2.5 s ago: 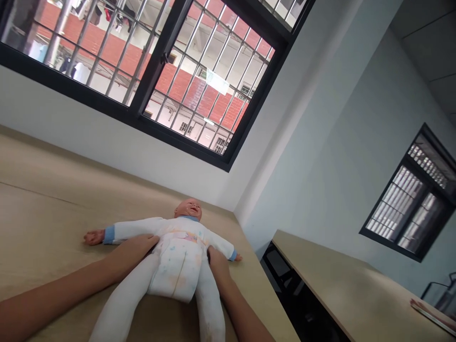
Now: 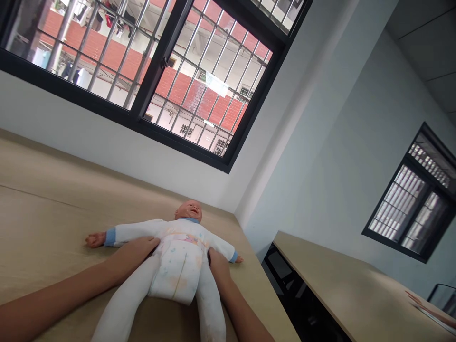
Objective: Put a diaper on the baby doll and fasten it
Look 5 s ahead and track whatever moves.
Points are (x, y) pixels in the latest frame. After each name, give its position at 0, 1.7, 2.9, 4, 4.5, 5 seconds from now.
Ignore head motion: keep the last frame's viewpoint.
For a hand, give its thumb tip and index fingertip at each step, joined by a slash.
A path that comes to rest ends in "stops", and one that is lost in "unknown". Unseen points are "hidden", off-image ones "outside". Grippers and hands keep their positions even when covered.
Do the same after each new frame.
left hand: (154, 257)/(157, 253) (153, 255)/(156, 253) (153, 256)/(155, 253) (182, 249)/(186, 248) (181, 246)/(184, 248) (185, 237)/(179, 245)
right hand: (207, 257)/(205, 259) (206, 257)/(204, 259) (206, 258)/(205, 259) (199, 248)/(192, 245) (200, 247)/(199, 251) (199, 247)/(201, 244)

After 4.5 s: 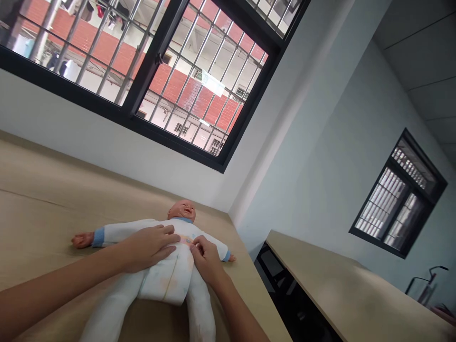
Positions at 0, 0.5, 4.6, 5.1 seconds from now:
left hand: (173, 245)/(177, 248) (177, 236)/(171, 245) unknown
right hand: (193, 247)/(192, 250) (192, 246)/(194, 244) outside outside

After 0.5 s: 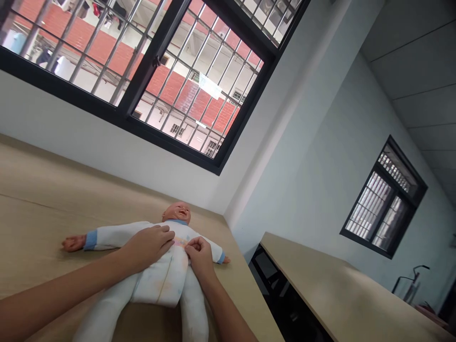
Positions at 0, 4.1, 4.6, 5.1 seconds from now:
right hand: (187, 249)/(189, 246) outside outside outside

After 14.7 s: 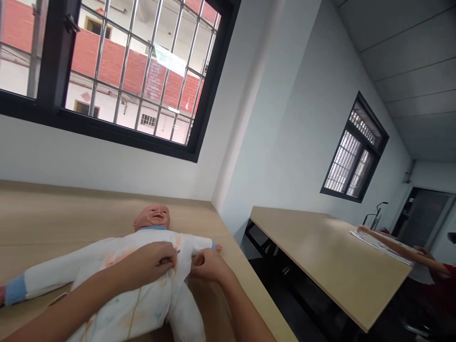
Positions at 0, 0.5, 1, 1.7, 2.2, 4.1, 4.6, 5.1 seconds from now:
white patterned diaper: (135, 296) (136, 300) (136, 303) (134, 308) (134, 311) (134, 295) (133, 298) (125, 305)

